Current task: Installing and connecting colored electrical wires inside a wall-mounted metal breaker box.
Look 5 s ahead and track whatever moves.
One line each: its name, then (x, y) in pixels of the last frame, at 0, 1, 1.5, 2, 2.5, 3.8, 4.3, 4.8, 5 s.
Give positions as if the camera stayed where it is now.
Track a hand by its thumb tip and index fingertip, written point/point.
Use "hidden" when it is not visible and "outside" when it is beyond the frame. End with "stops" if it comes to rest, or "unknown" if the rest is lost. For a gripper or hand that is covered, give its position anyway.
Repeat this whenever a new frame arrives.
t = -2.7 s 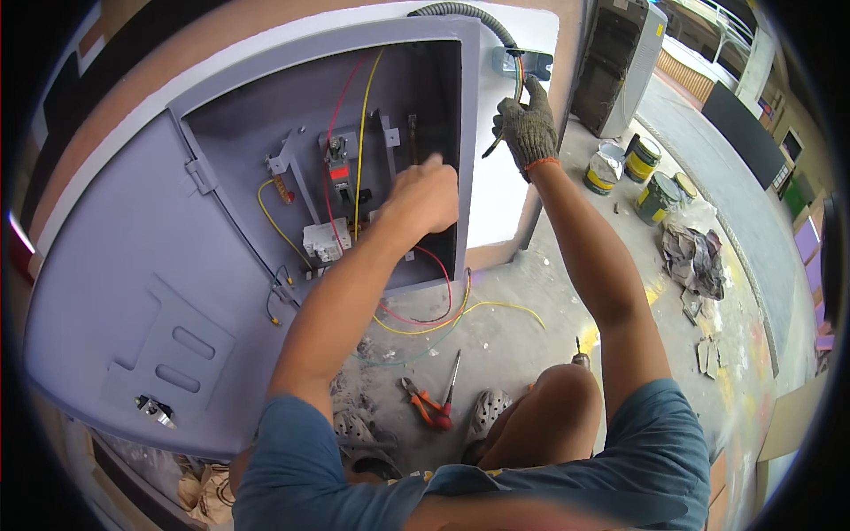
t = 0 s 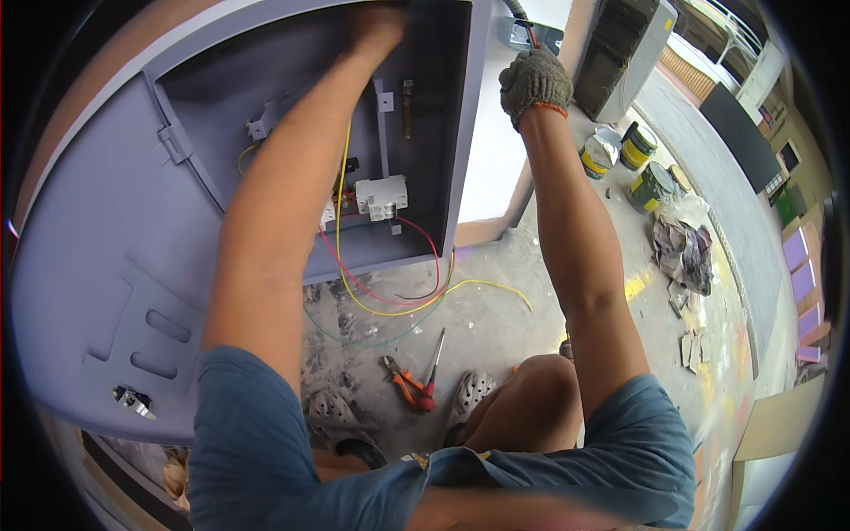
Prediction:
bundle of colored wires with taped end: (534, 44) (466, 38) (472, 30) (460, 74) (485, 51) (482, 61) stops
left hand: (356, 19)/(351, 11) (379, 15)/(364, 8) (348, 8)/(339, 4) (376, 19)/(359, 14) outside outside (380, 36)/(367, 32) (420, 11)/(402, 10) outside
right hand: (468, 62)/(472, 65) (495, 39)/(491, 42) (465, 32)/(458, 33) (471, 36)/(470, 36) (468, 55)/(482, 49) (341, 35)/(349, 32) (356, 22)/(365, 11) (363, 17)/(375, 9) (334, 28)/(340, 26)

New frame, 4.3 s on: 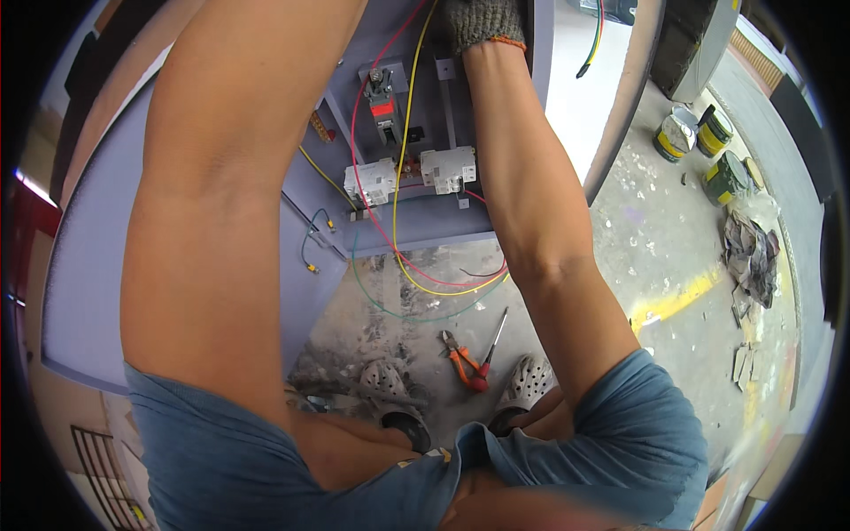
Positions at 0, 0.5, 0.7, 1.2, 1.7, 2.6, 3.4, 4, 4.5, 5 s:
long yellow wire: (397, 186) (397, 186) (397, 186) (397, 186) (397, 186) (397, 186) (358, 162) (344, 173) (345, 181) (359, 217)
long red wire: (356, 173) (356, 173) (356, 173) (356, 173) (356, 173) (363, 216) (471, 181) (400, 183) (401, 148) (401, 148)
left hand: outside outside outside outside outside (385, 40)/(379, 45) (361, 22)/(366, 19) (298, 13)/(277, 26) (290, 51)/(272, 59) (269, 11)/(253, 19)
right hand: outside outside outside outside (419, 30)/(431, 21) (440, 31)/(448, 26) (464, 8)/(476, 7) (441, 19)/(466, 6) (317, 56)/(318, 46) (293, 145)/(289, 120)

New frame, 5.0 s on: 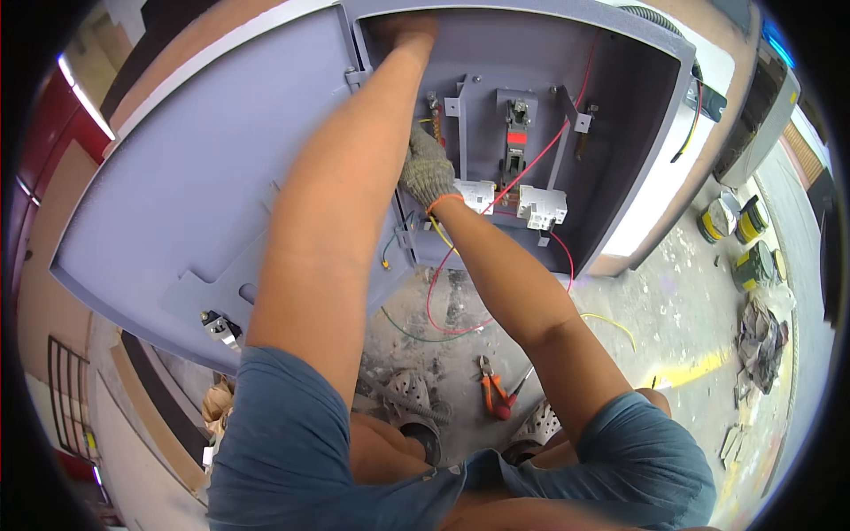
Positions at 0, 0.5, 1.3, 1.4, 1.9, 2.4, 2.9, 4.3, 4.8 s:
long yellow wire: (437, 226) (386, 67) (345, 36) (327, 50) (351, 36) (375, 71) (395, 105) (421, 106) (437, 123)
left hand: (418, 0)/(395, 2) (452, 20)/(426, 15) (484, 20)/(422, 0) (512, 30)/(462, 15) (534, 1)/(520, 1) (410, 8)/(394, 4) (416, 8)/(401, 16) (413, 124)/(429, 111) (403, 126)/(413, 121)
right hand: (402, 137)/(402, 112) (390, 117)/(401, 101) (382, 122)/(380, 104) (361, 130)/(363, 116) (373, 113)/(373, 102) (390, 119)/(386, 95) (409, 151)/(407, 133) (429, 131)/(428, 124) (427, 145)/(430, 135)

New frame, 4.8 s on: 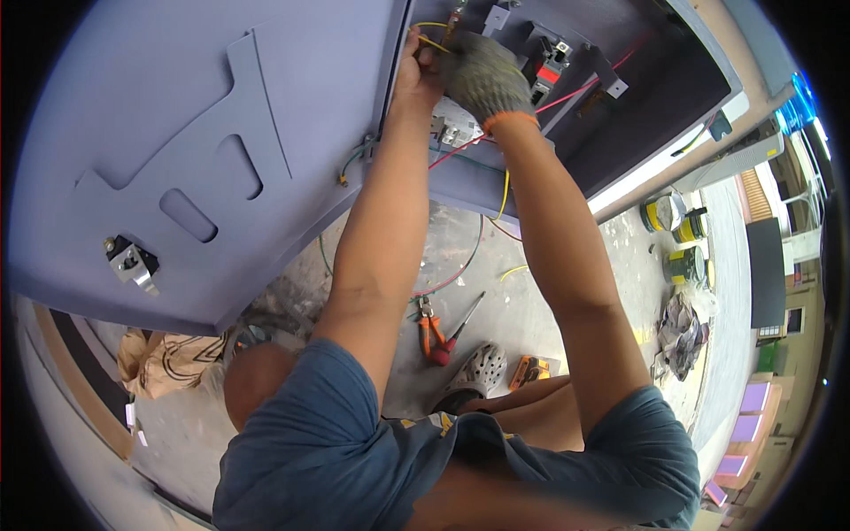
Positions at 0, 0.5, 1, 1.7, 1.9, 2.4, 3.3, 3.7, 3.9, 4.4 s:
orange-handled pliers: (429, 327) (429, 327) (429, 327) (429, 327) (429, 327) (429, 327) (415, 323) (489, 287) (474, 310) (504, 258)
long yellow wire: (433, 44) (454, 39) (449, 37) (432, 20) (548, 220) (512, 251) (414, 43) (430, 59) (425, 57) (448, 67)
left hand: (408, 33)/(422, 30) (431, 26)/(435, 31) (430, 28)/(431, 25) (499, 83)/(502, 66) (516, 89)/(505, 77) (491, 93)/(468, 87) (489, 130)/(483, 130) (499, 151)/(492, 150) (493, 147)/(487, 144) (507, 166)/(503, 164)
right hand: (443, 56)/(445, 48) (474, 48)/(480, 49) (463, 46)/(469, 50) (506, 87)/(498, 85) (556, 113)/(546, 98) (506, 225)/(514, 220) (410, 293)/(405, 278) (435, 264)/(460, 237) (431, 292)/(442, 257) (445, 284)/(452, 227)

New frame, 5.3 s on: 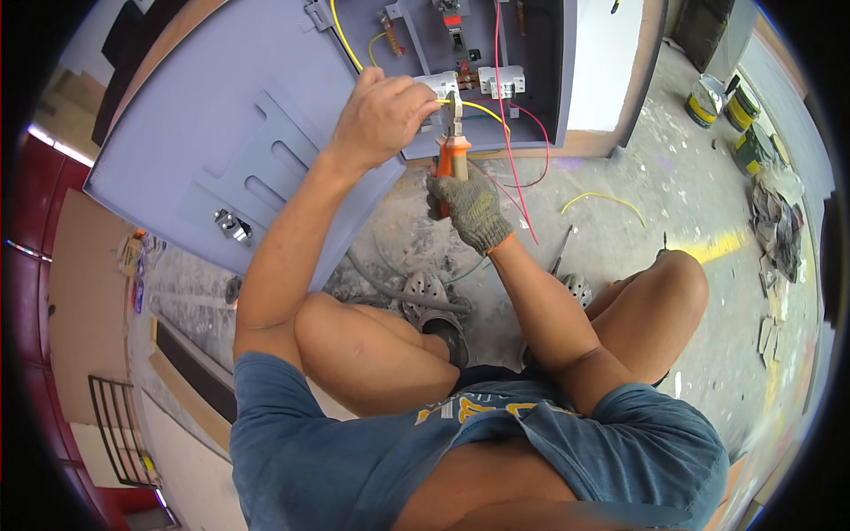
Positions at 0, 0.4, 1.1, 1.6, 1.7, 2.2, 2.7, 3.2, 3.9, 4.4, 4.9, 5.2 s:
orange-handled pliers: (453, 149) (433, 191) (457, 135) (462, 131) (466, 133) (434, 134) (449, 128) (470, 135) (482, 135) (475, 139) (480, 138) (457, 147)
long yellow wire: (356, 64) (322, 53) (337, 55) (341, 54) (342, 54) (339, 60) (326, 31) (326, 37) (345, 54) (344, 62) (350, 63) (359, 63)
left hand: (432, 104)/(425, 101) (402, 107)/(397, 106) (413, 86)/(417, 82) (418, 87)/(422, 86) (419, 88)/(423, 88) (407, 110)/(399, 109) (429, 117)/(413, 77) (451, 150)/(385, 113) (437, 121)/(418, 103) (438, 133)/(418, 112) (456, 150)/(418, 116) (448, 168)/(400, 130)
right hand: (431, 181)/(428, 173) (432, 212)/(423, 193) (457, 201)/(440, 149) (462, 186)/(452, 144) (467, 188)/(458, 151) (450, 135)/(427, 140) (433, 157)/(436, 136) (458, 159)/(453, 161) (474, 186)/(466, 131) (464, 187)/(465, 162) (468, 185)/(468, 173) (454, 189)/(459, 187)

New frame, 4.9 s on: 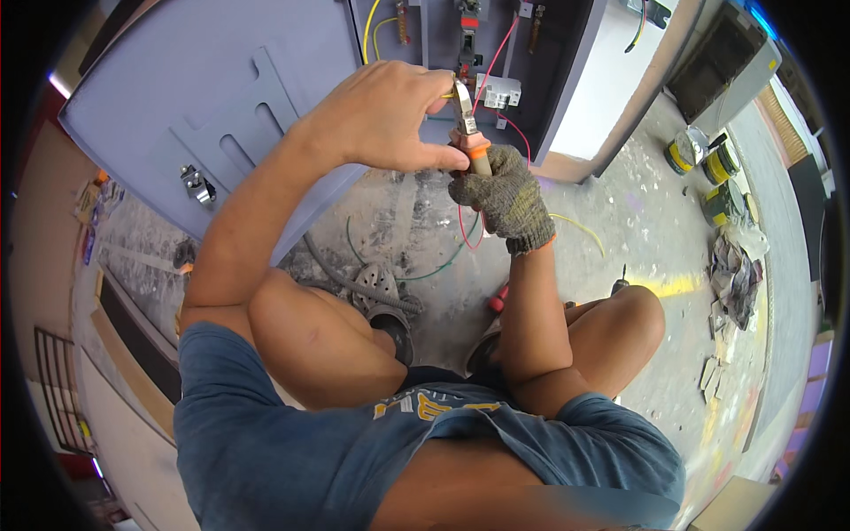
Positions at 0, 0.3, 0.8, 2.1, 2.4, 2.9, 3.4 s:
orange-handled pliers: (473, 142) (448, 146) (445, 154) (477, 144) (462, 151) (431, 152) (526, 146)
long yellow wire: (367, 37) (373, 40) (381, 46) (385, 37) (347, 38) (362, 37) (379, 28)
left hand: (450, 149)/(420, 107) (436, 164)/(396, 117) (434, 169)/(387, 128) (452, 130)/(448, 134) (411, 111)/(407, 110) (420, 170)/(395, 122) (427, 94)/(373, 105)
right hand: (451, 185)/(453, 174) (435, 187)/(440, 186) (426, 191)/(426, 189) (447, 144)/(451, 121) (461, 143)/(434, 131) (423, 199)/(426, 190) (467, 169)/(477, 158)

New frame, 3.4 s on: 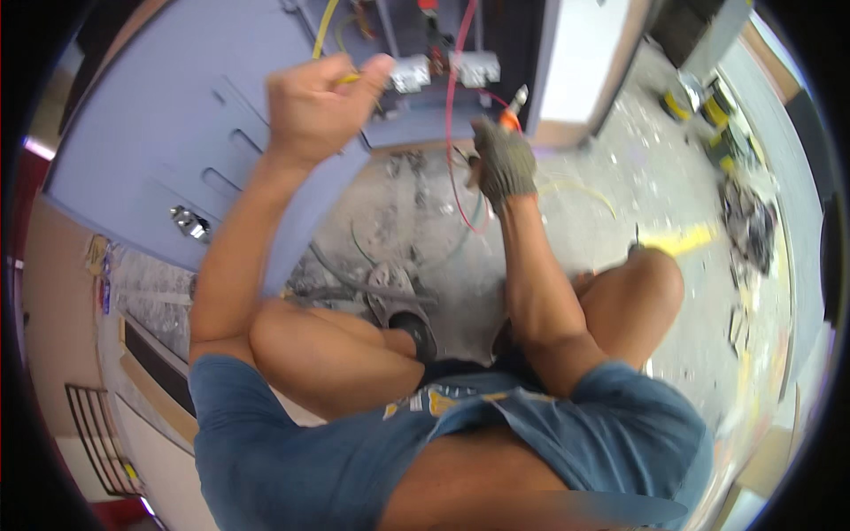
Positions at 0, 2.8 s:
orange-handled pliers: (509, 119) (452, 272)
left hand: (387, 89)/(334, 112) (360, 33)/(366, 31)
right hand: (452, 154)/(461, 141) (508, 254)/(511, 248)

